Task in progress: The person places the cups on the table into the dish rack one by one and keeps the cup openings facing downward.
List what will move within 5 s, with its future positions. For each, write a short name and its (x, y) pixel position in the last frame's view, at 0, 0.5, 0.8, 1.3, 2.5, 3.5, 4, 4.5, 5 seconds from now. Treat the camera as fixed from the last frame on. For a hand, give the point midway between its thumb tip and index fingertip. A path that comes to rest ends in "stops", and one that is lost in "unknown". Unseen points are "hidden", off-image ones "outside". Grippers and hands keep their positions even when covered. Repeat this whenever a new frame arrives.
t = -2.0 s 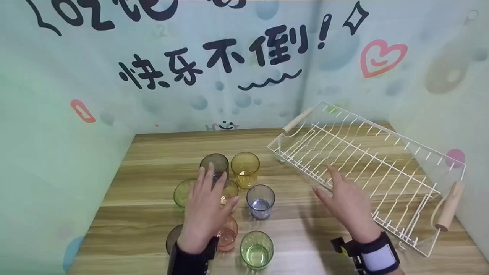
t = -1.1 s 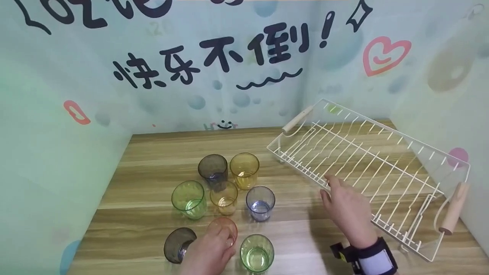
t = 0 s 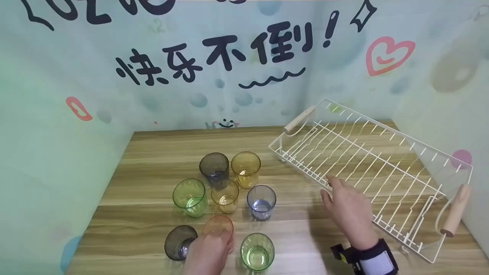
pink translucent cup: (219, 230) (219, 227) (222, 219) (226, 206) (287, 206) (284, 189) (297, 161) (309, 139) (321, 129)
left hand: (227, 238) (225, 231) (222, 224) (225, 206) (275, 209) (271, 205) (257, 207) (227, 211) (208, 223)
right hand: (323, 178) (322, 178) (321, 178) (320, 177) (286, 199) (289, 182) (296, 150) (312, 129) (323, 118)

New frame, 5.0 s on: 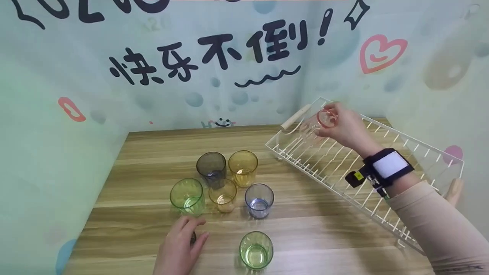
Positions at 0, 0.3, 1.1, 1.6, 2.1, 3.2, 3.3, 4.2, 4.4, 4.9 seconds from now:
pink translucent cup: (317, 126) (320, 123) (328, 121) (326, 119) (324, 121) (323, 123) stops
small smoky gray cup: (188, 239) (188, 239) (192, 239) (188, 230) (187, 230) (182, 234) (183, 232) (183, 226) (190, 222) (212, 207)
left hand: (206, 222) (199, 230) (200, 241) (200, 240) (198, 243) (195, 244) (194, 242) (181, 223) (184, 219) (201, 206)
right hand: (319, 115) (322, 113) (329, 110) (326, 109) (324, 111) (325, 110) (326, 109) (309, 104) (303, 110) (281, 139)

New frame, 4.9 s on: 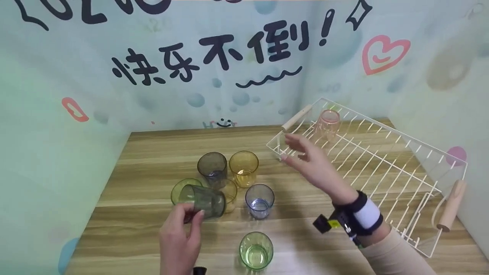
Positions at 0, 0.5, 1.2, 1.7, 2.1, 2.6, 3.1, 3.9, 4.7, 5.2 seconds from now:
small smoky gray cup: (202, 201) (239, 196) (266, 196) (267, 196) (268, 195) (268, 191) (279, 171) (320, 131) (348, 132) (353, 137)
left hand: (200, 205) (235, 202) (258, 203) (258, 205) (259, 205) (257, 207) (260, 211) (265, 241) (264, 247) (261, 254)
right hand: (282, 139) (267, 172) (268, 188) (268, 189) (269, 188) (271, 181) (279, 163) (319, 120) (347, 120) (351, 125)

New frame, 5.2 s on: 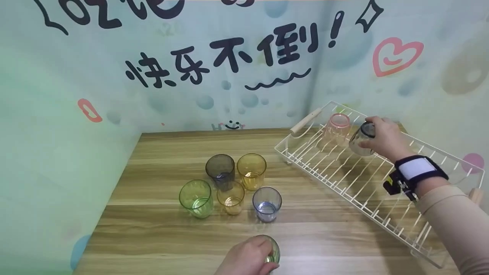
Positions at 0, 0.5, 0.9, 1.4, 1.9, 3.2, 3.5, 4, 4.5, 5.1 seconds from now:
small green translucent cup: (268, 251) (263, 252) (263, 251) (262, 251) (260, 244) (254, 212) (259, 205) (270, 201) (278, 199) (281, 198)
left hand: (272, 255) (272, 265) (271, 265) (271, 265) (270, 255) (257, 216) (258, 210) (265, 204) (273, 203) (275, 205)
right hand: (362, 127) (356, 130) (355, 131) (355, 131) (352, 128) (306, 142) (295, 154) (283, 185) (284, 191) (285, 193)

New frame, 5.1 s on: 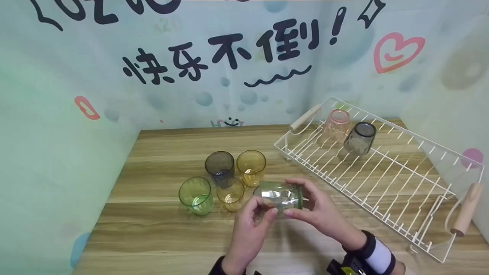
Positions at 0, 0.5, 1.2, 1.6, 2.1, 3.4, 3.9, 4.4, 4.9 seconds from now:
small green translucent cup: (280, 196) (280, 196) (282, 188) (296, 176) (319, 159) (385, 146) (394, 150) (388, 141) (387, 142)
large green translucent cup: (196, 196) (196, 196) (196, 196) (196, 196) (196, 196) (196, 196) (200, 198) (210, 190) (211, 191)
left hand: (275, 203) (275, 200) (273, 203) (260, 195) (232, 186) (211, 188) (211, 195) (217, 192) (217, 194)
right hand: (284, 190) (286, 186) (287, 178) (298, 166) (320, 150) (379, 133) (388, 136) (383, 129) (382, 131)

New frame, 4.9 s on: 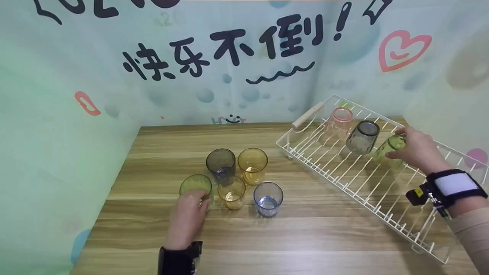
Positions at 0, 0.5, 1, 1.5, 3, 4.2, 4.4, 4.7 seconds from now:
large green translucent cup: (197, 190) (196, 190) (194, 190) (188, 181) (241, 180) (280, 191) stops
left hand: (209, 193) (208, 194) (204, 192) (197, 182) (231, 185) (264, 196) stops
right hand: (386, 139) (386, 139) (387, 134) (380, 124) (304, 170) (287, 185) stops

